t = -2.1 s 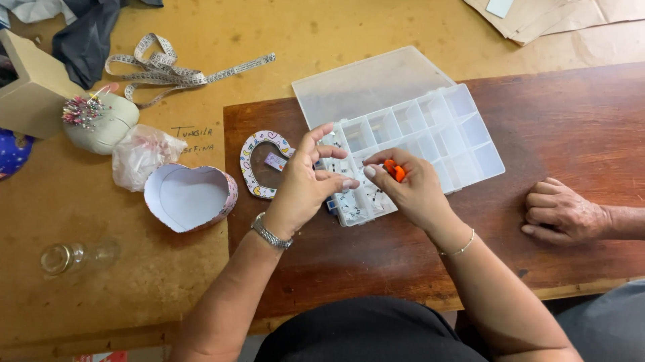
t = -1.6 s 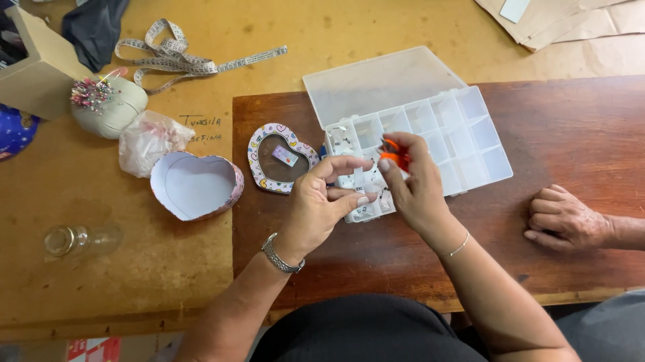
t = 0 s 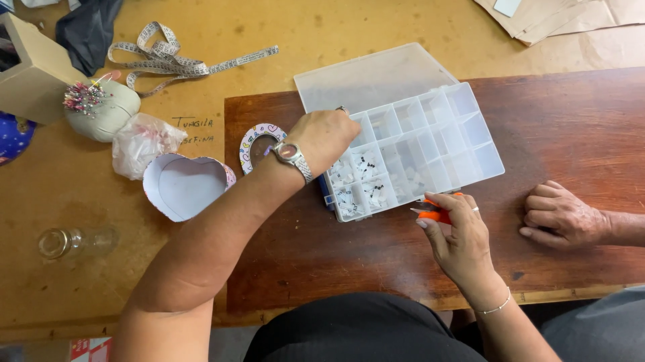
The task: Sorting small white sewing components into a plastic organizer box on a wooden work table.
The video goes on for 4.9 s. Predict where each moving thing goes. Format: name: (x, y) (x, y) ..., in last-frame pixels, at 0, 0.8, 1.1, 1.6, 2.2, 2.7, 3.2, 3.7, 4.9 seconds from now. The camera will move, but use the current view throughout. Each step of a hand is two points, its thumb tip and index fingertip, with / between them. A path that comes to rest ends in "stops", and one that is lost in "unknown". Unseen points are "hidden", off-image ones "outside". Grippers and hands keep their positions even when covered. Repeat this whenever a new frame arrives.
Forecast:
translucent plastic organizer box: (411, 149) (411, 149) (404, 152) (411, 170) (400, 152) (403, 154) (403, 154) (403, 154) (405, 137)
orange thread snips: (435, 211) (439, 251) (448, 246) (470, 256) (475, 252) stops
left hand: (333, 133)/(338, 145) (307, 107)/(288, 99) (318, 114)/(294, 107) (329, 143)/(313, 90) (363, 221)/(353, 187) (318, 222)/(311, 196) (332, 217)/(324, 191) (331, 214)/(324, 187) (332, 176)/(325, 159)
right hand: (418, 217)/(428, 193) (428, 255)/(431, 235) (441, 251)/(447, 229) (465, 260)/(485, 240) (475, 146)/(507, 123) (483, 194)/(491, 189) (450, 207)/(475, 181) (493, 166)/(530, 148) (510, 142)/(508, 130)

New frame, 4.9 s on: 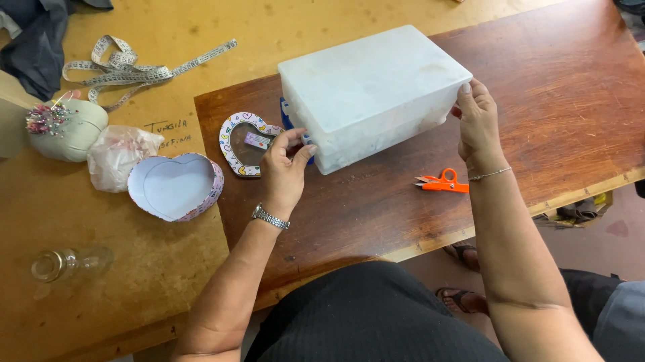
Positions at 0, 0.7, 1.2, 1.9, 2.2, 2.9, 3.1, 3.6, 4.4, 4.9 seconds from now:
translucent plastic organizer box: (373, 96) (364, 101) (367, 92) (379, 91) (375, 65) (358, 114) (361, 106) (354, 120) (355, 121) (354, 125)
left hand: (314, 146)/(305, 132) (304, 147)/(296, 133) (302, 137)/(295, 129) (370, 108)/(342, 84) (372, 102)/(356, 88) (320, 163)/(311, 149) (344, 161)/(326, 139) (289, 123)/(276, 102) (341, 200)/(343, 144) (331, 202)/(339, 146)
right hand: (464, 82)/(459, 74) (459, 93)/(457, 73) (418, 122)/(416, 119) (410, 119)/(405, 110) (401, 84)/(408, 51) (419, 142)/(427, 116) (436, 142)/(426, 129) (380, 198)/(366, 191) (389, 150)/(386, 168) (384, 157)/(377, 173)

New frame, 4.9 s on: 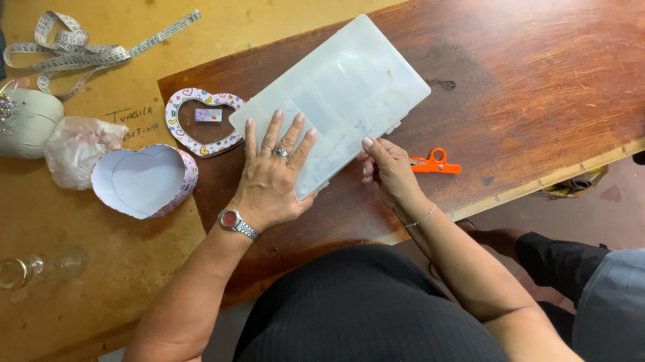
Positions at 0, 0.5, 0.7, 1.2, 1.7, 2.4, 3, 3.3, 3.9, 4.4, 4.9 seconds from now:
translucent plastic organizer box: (331, 106) (330, 106) (330, 103) (328, 104) (327, 105) (324, 106) (339, 126) (334, 118) (333, 118) (329, 112) (326, 111)
left hand: (310, 190)/(314, 131) (314, 193)/(314, 132) (310, 187)/(313, 132) (305, 186)/(312, 132) (308, 186)/(310, 138) (319, 191)/(306, 142) (287, 151)/(282, 108) (264, 118)/(269, 89) (266, 120)/(267, 87) (323, 210)/(313, 154) (312, 188)/(321, 157)
right hand: (366, 139)/(360, 156) (370, 139)/(361, 158) (374, 145)/(365, 156) (372, 155)/(390, 134) (347, 168)/(340, 129) (392, 130)/(399, 81) (447, 64)/(473, 15) (450, 85)/(467, 64) (426, 125)/(428, 115) (421, 128)/(425, 111) (334, 129)/(345, 90)

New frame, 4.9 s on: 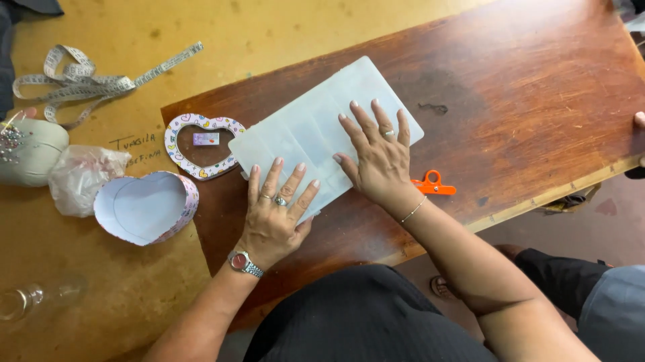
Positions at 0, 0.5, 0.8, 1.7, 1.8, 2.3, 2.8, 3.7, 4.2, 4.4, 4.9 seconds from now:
translucent plastic organizer box: (324, 136) (345, 117) (366, 129) (375, 109) stops
heart-shaped box base: (145, 208) (145, 208) (145, 208) (190, 222) (180, 227) (196, 224) (207, 219) (214, 216) (214, 216) (214, 216) (211, 221)
heart-shaped patterned lid with window: (203, 144) (203, 144) (203, 144) (203, 142) (207, 143) (194, 140) (200, 154) (283, 235) (288, 238) (271, 222) (194, 223)
small crumpled plastic bag: (85, 178) (85, 178) (85, 178) (85, 178) (85, 178) (85, 178) (85, 178) (97, 191) (236, 225) (235, 218) (186, 228)
left hand: (312, 210)/(321, 181) (314, 232)/(294, 208) (312, 223)/(286, 180) (239, 241)/(244, 229) (240, 250)/(230, 233) (206, 248)/(163, 233) (198, 244)/(169, 228) (102, 194)/(102, 185) (211, 224)/(214, 228) (228, 199)/(234, 186) (147, 233)/(155, 211)
right hand: (333, 153)/(342, 116) (422, 182)/(419, 174) (381, 225)/(378, 220) (245, 173)/(240, 147) (250, 161)/(252, 155) (212, 171)/(224, 119) (229, 188)/(233, 137) (320, 264)/(316, 210) (324, 268)/(317, 211) (299, 257)/(297, 195) (221, 258)/(208, 207)

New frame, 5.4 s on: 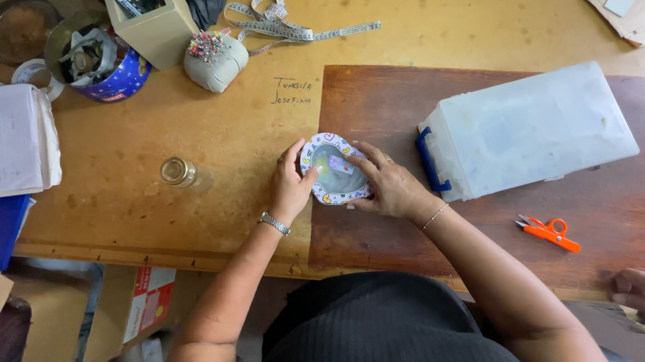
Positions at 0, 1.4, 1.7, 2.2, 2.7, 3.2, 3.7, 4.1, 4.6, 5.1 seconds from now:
left hand: (318, 168)/(301, 140) (372, 159)/(363, 140) stops
right hand: (347, 206)/(345, 156) (345, 210)/(364, 157) stops

